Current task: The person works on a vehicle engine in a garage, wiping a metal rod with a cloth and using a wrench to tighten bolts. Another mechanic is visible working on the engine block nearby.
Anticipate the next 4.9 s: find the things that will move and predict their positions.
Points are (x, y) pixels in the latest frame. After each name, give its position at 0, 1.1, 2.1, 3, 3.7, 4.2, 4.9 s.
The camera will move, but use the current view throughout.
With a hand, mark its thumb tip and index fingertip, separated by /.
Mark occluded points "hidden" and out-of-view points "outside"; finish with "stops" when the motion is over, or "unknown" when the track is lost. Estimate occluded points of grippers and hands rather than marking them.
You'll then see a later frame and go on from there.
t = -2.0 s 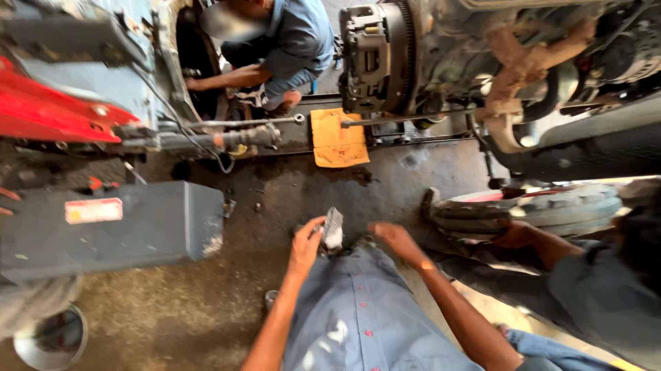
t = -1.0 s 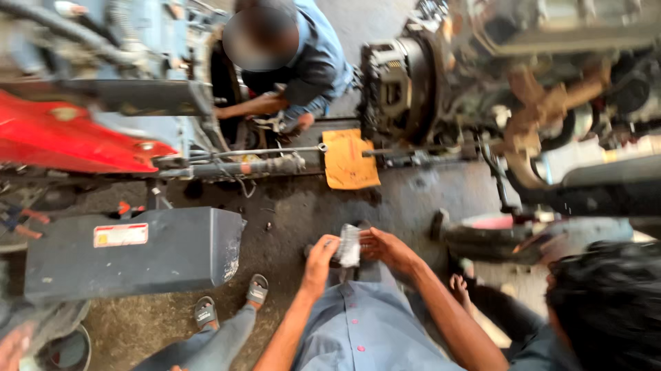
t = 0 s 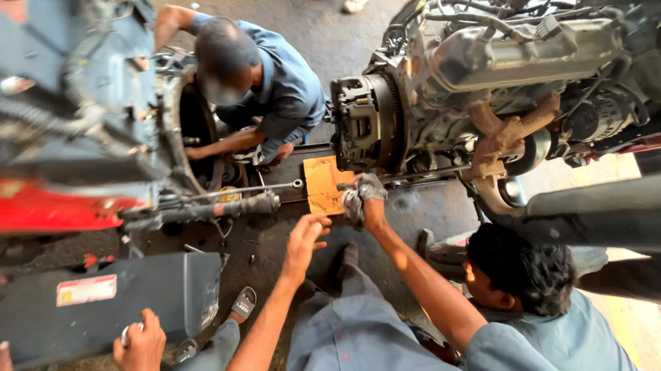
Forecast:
dirty grey-white cloth rag: (364, 196) (365, 75) (373, 78) (369, 75) (370, 75) (366, 75) (354, 91)
left hand: (317, 224)/(325, 215) (332, 121)/(334, 118) (325, 121)/(327, 120) (326, 121)/(328, 122) (322, 121)/(323, 122) (316, 127)/(317, 127) (274, 151)/(271, 157)
right hand: (355, 182)/(353, 185) (374, 74)/(365, 72) (381, 75)/(368, 69) (374, 74)/(362, 67) (374, 73)/(366, 69) (368, 70)/(363, 68) (356, 88)/(349, 82)

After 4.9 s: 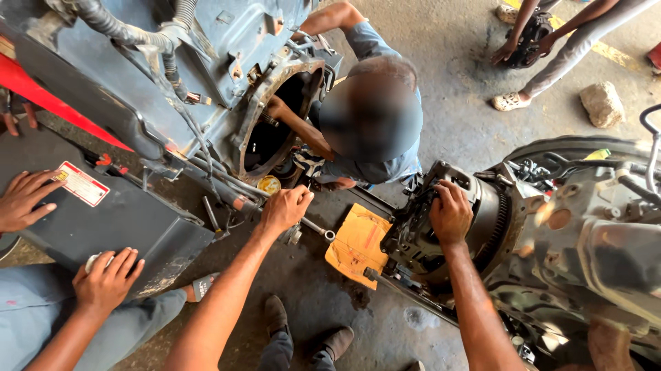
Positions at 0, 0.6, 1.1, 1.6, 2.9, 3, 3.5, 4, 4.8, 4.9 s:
dirty grey-white cloth rag: (435, 198) (439, 193) (369, 258) (266, 355) outside outside outside outside (289, 364) outside
left hand: (311, 193)/(305, 195) (304, 194)/(302, 188) (329, 308)/(342, 299) (322, 311)/(353, 309) outside outside outside outside (295, 362)/(312, 342) outside/(323, 369)
right hand: (439, 196)/(437, 185) (443, 198)/(442, 184) (304, 323)/(299, 296) outside/(259, 345) outside/(390, 356) outside/(336, 362) outside outside outside outside/(337, 362)

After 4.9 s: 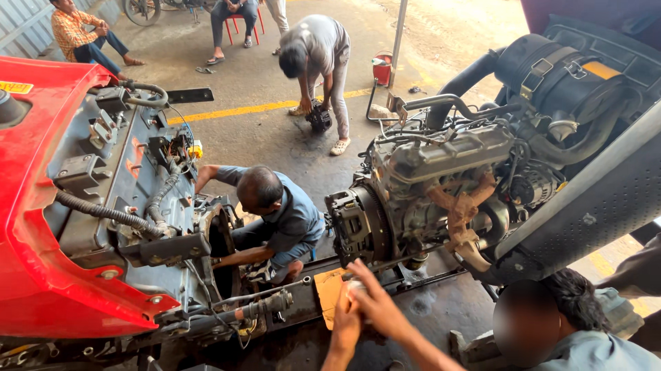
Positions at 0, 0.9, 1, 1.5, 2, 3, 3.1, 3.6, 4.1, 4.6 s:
dirty grey-white cloth rag: (354, 291) (386, 298) (372, 290) (333, 269) (374, 286) (394, 235) (388, 233) (373, 235) (367, 178) (380, 189)
left hand: (358, 294)/(359, 280) (385, 300)/(381, 286) (370, 285)/(365, 272) (330, 275)/(336, 268) (366, 292)/(370, 286) (364, 253)/(369, 256) (363, 244)/(369, 243) (357, 219)/(366, 220) (354, 232)/(356, 228) (350, 241)/(354, 240)
right hand: (353, 289)/(353, 262) (376, 252)/(365, 243) (371, 261)/(357, 252) (390, 260)/(371, 255) (375, 303)/(369, 298) (419, 224)/(415, 224) (405, 226)/(400, 225) (383, 228)/(371, 238) (372, 195)/(368, 180) (384, 209)/(382, 193)

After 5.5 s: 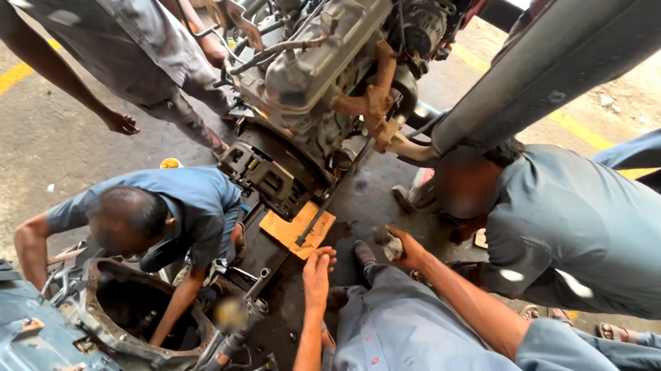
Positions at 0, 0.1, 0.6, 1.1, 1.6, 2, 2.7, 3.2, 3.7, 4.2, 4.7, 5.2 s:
dirty grey-white cloth rag: (393, 247) (392, 258) (322, 253) (266, 313) (362, 285) (345, 303) (324, 326) (337, 294) (337, 275) (333, 279) (315, 232) (327, 242)
left hand: (325, 258)/(331, 252) (329, 255)/(334, 249) (277, 280)/(276, 261) (259, 318)/(254, 302) (383, 330)/(377, 316) (376, 329)/(371, 319) (307, 323)/(309, 312) (319, 289)/(317, 282) (322, 269)/(310, 262) (312, 279)/(317, 268) (329, 257)/(317, 239) (352, 260)/(333, 247)
right hand: (386, 229)/(381, 236) (387, 241)/(381, 243) (317, 226)/(303, 242) (309, 315)/(287, 326) (341, 242)/(343, 255) (320, 293)/(316, 300) (342, 246)/(338, 246) (329, 243)/(320, 231) (329, 244)/(321, 243) (327, 254)/(319, 251) (306, 223)/(298, 230) (322, 245)/(322, 245)

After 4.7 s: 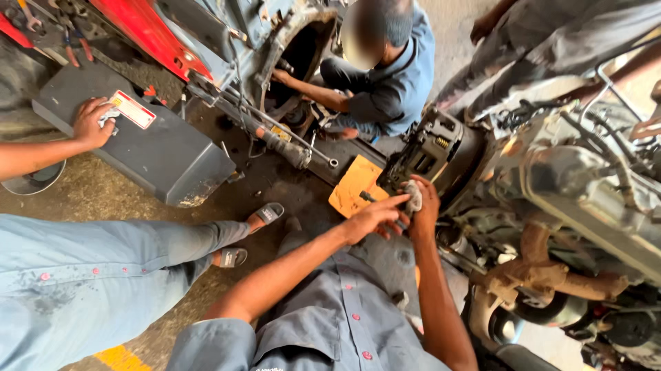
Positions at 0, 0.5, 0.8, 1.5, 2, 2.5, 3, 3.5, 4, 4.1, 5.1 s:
dirty grey-white cloth rag: (411, 196) (393, 212) (421, 219) (393, 220) (378, 241) (295, 238) (252, 244) (266, 261) (304, 285) (314, 289) (314, 219)
left hand: (393, 213)/(406, 199) (376, 240)/(386, 219) (383, 240)/(385, 235) (387, 227)/(385, 226) (359, 252)/(351, 263) (279, 240)/(286, 235) (244, 229)/(258, 229) (266, 278)/(276, 269) (304, 314)/(315, 300) (310, 316)/(320, 303) (308, 212)/(314, 207)
right hand: (421, 185)/(411, 178) (390, 206)/(388, 206) (423, 205)/(417, 209) (395, 212)/(402, 188) (409, 195)/(401, 194) (305, 237)/(299, 217) (244, 261)/(248, 238) (288, 264)/(286, 249) (325, 267)/(318, 262) (340, 265)/(335, 258) (327, 177)/(337, 166)

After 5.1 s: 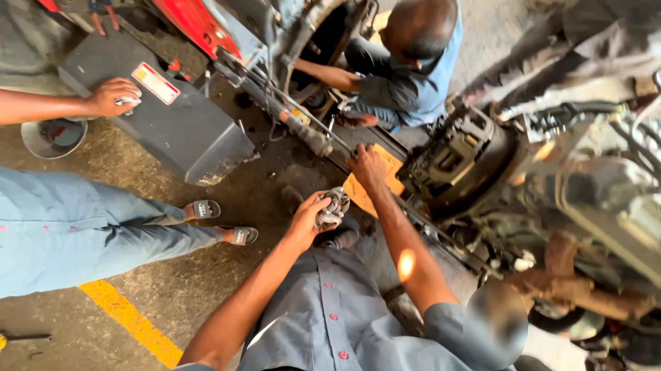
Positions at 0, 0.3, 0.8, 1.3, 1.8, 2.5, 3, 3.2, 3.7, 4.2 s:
dirty grey-white cloth rag: (333, 207) (336, 198) (330, 188) (328, 191) hidden hidden (366, 192) (364, 192) (374, 197) (374, 199)
left hand: (327, 200)/(333, 195) (331, 190)/(335, 187) (325, 182)/(330, 177) (322, 184)/(327, 182) (359, 144)/(366, 132) (347, 180)/(348, 177) (362, 192)/(376, 168) (353, 192)/(365, 171) (352, 186)/(358, 189) (375, 197)/(382, 187)
right hand: (347, 161)/(358, 151) (350, 158)/(357, 152) (349, 163)/(362, 157) (364, 155)/(373, 150) (393, 203)/(388, 201) (383, 204)/(378, 203) (377, 199)/(371, 193) (380, 202)/(379, 205) (421, 201)/(417, 206) (381, 202)/(387, 191)

